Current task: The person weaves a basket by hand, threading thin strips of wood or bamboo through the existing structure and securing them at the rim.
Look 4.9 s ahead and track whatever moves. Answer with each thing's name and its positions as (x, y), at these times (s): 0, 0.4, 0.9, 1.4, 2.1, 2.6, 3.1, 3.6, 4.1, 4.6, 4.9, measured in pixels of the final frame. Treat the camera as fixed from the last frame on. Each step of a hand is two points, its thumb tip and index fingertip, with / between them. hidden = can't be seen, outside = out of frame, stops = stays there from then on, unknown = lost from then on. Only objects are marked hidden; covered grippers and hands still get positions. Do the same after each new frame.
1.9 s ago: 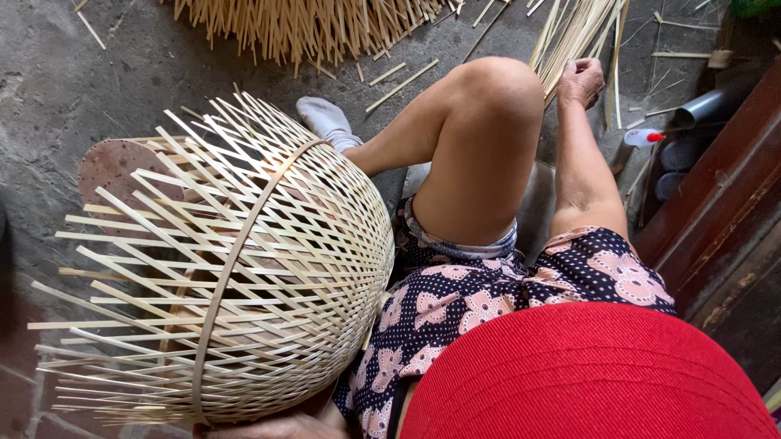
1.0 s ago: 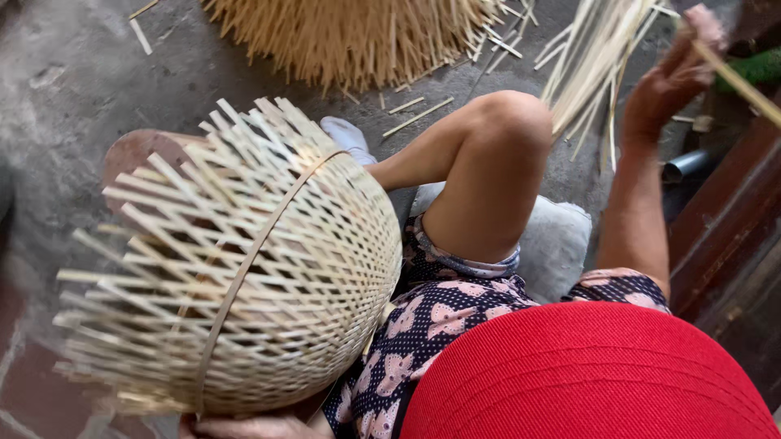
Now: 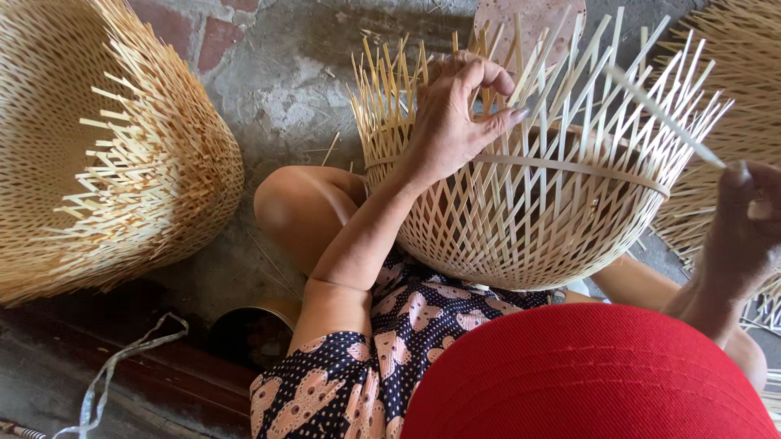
unfinished woven bamboo basket: (522, 171) (520, 161) (522, 159) (514, 152) (514, 155) (511, 156) (507, 155) (503, 158) (516, 157) (518, 155) (511, 157)
long thin bamboo strip: (671, 122) (676, 74) (664, 57) (637, 113) (621, 126) (611, 125) (606, 114) (609, 103) (643, 105) (674, 83) (668, 95)
left hand: (525, 111)/(509, 83) (518, 104)/(501, 90) (520, 107)/(504, 96) (476, 102)/(460, 72) (503, 123)/(487, 73) (502, 124)/(481, 97) (507, 124)/(485, 81) (505, 125)/(461, 65) (518, 126)/(521, 97) (530, 123)/(527, 101) (531, 121)/(527, 103)
right hand: (729, 180)/(729, 182) (739, 131)/(741, 133) (719, 103)/(726, 111) (640, 123)/(653, 113) (636, 134)/(640, 131) (621, 128)/(625, 133) (603, 111)/(612, 123) (592, 107)/(598, 106) (626, 114)/(652, 116) (561, 100)/(574, 64) (554, 105)/(569, 87)

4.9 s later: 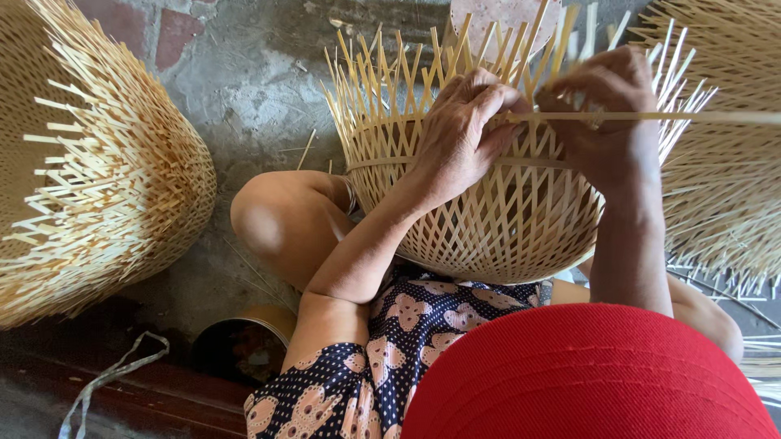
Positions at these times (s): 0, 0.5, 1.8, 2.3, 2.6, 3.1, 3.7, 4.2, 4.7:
long thin bamboo strip: (653, 116) (654, 130) (686, 113) (663, 125) (665, 119) (672, 123) (663, 133) (664, 128) (671, 140)
left hand: (517, 127)/(516, 108) (521, 132)/(518, 110) (519, 132)/(538, 116) (520, 133)/(537, 118) (526, 137)/(540, 108) (529, 143)/(535, 111) (536, 136)/(537, 111) (535, 128)/(535, 110) (544, 124)/(536, 106)
right hand: (540, 113)/(557, 95) (587, 123)/(590, 122) (567, 110)/(588, 83) (609, 123)/(618, 124) (592, 99)/(630, 71) (564, 115)/(574, 105) (565, 137)/(570, 113) (551, 129)/(557, 110) (545, 135)/(559, 116)

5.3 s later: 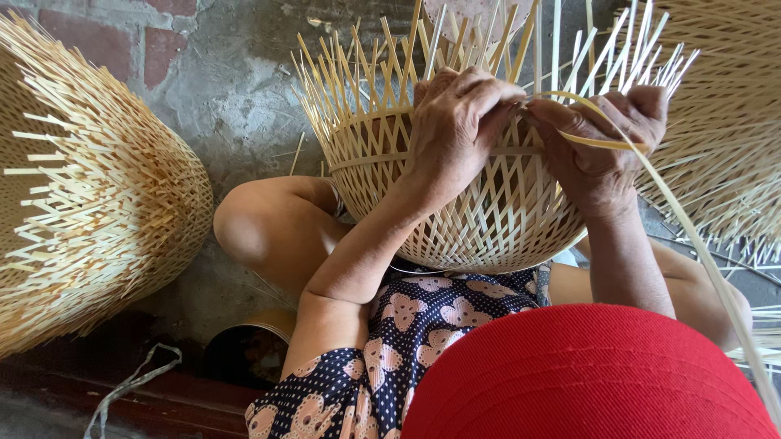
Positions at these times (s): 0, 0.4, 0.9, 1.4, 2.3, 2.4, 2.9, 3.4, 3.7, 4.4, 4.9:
long thin bamboo strip: (665, 189) (651, 73) (659, 60) (642, 56) (687, 53) (674, 51) (672, 109) (665, 108) (680, 114) (683, 100) (680, 102)
left hand: (516, 108)/(516, 95) (516, 114)/(515, 98) (519, 107)/(516, 96) (516, 106)/(511, 92) (512, 114)/(510, 102) (513, 114)/(512, 102) (516, 119)/(519, 102) (514, 121)/(535, 103) (513, 124)/(537, 111) (510, 125)/(535, 109) (510, 127)/(531, 110)
right hand: (538, 120)/(542, 119) (597, 119)/(610, 111) (554, 111)/(559, 100) (540, 108)/(550, 106) (523, 120)/(531, 112) (526, 124)/(529, 115) (570, 107)/(579, 102) (592, 113)/(603, 112) (631, 133)/(642, 124) (569, 98)/(595, 75) (575, 104)/(592, 86)

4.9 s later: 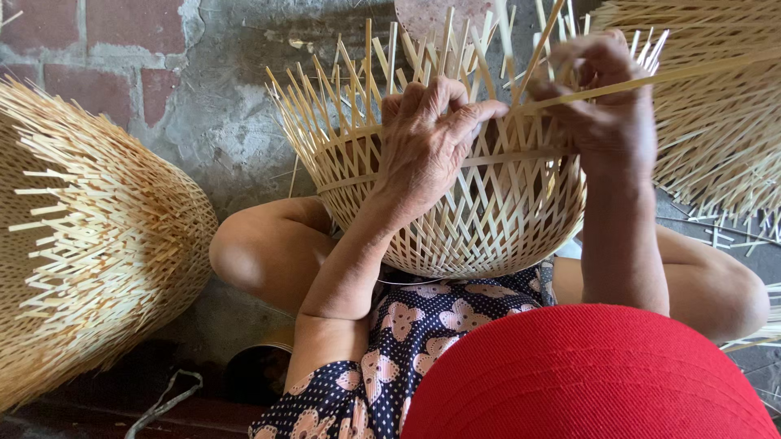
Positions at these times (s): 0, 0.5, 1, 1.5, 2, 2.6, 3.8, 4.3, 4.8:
unfinished woven bamboo basket: (454, 156) (454, 159) (461, 156) (466, 157) (462, 154) (450, 154) (441, 140) (459, 150) (478, 168)
long thin bamboo strip: (647, 80) (634, 95) (610, 92) (634, 106) (664, 105) (610, 99) (552, 62) (572, 83) (658, 137)
left hand: (483, 127)/(498, 108) (483, 129)/(499, 111) (478, 128)/(503, 112) (485, 130)/(505, 116) (476, 122)/(479, 89) (440, 116)/(436, 87) (392, 154)/(391, 132) (404, 152)/(414, 134) (425, 145)/(423, 118)
right hand: (542, 96)/(557, 75) (577, 108)/(588, 120) (583, 89)/(595, 86) (567, 114)/(584, 105) (502, 80)/(517, 44) (486, 88)/(490, 78) (365, 107)/(366, 94) (375, 109)/(388, 107) (481, 105)/(502, 71)

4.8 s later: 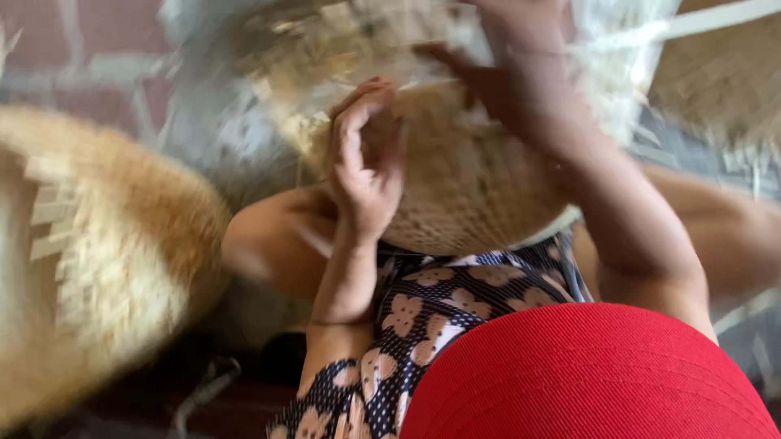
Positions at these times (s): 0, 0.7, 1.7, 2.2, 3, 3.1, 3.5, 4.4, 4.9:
unfinished woven bamboo basket: (458, 128) (448, 137) (439, 136) (427, 134) (441, 124) (449, 122) (448, 131) (445, 129) (431, 126)
long thin bamboo strip: (659, 30) (590, 30) outside outside (627, 13) (609, 15) (579, 27) (544, 47) (575, 12)
left hand: (395, 121)/(381, 95) (400, 139)/(370, 108) (470, 91)/(467, 64) (473, 93)/(464, 64) (481, 125)/(451, 71) (454, 151)/(404, 90) (428, 160)/(370, 90) (346, 173)/(307, 136) (301, 177)/(243, 155)
right hand: (443, 58)/(456, 10) (590, 52)/(595, 42) (514, 40)/(522, 28) (566, 49)/(576, 38) (580, 30)/(595, 12) (601, 39)/(624, 9) (609, 78)/(616, 2) (619, 70)/(625, 20) (629, 26)/(600, 22)

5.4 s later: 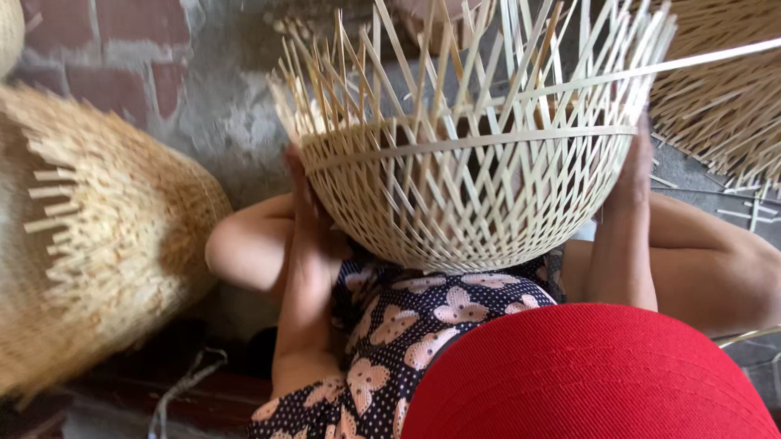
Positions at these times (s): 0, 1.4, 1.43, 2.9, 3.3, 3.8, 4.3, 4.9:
unfinished woven bamboo basket: (466, 144) (445, 145) (445, 145) (454, 142) (459, 143) (458, 145) (456, 145) (463, 147)
long thin bamboo strip: (653, 68) (606, 61) (605, 61) (655, 82) (653, 84) (677, 74) (645, 84) (606, 112)
left hand: (322, 140)/(316, 135) (476, 122)/(459, 91) (477, 123)/(459, 92) (469, 131)/(463, 102) (471, 133)/(463, 102) (469, 132)/(460, 101) (467, 131)/(459, 101) (481, 145)/(459, 107)
right hand: (638, 108)/(610, 96) (529, 64)/(540, 60) (542, 64)/(549, 63) (555, 79)/(580, 44) (620, 125)/(625, 117) (576, 88)/(585, 91) (646, 119)/(658, 112) (617, 102)/(623, 108)

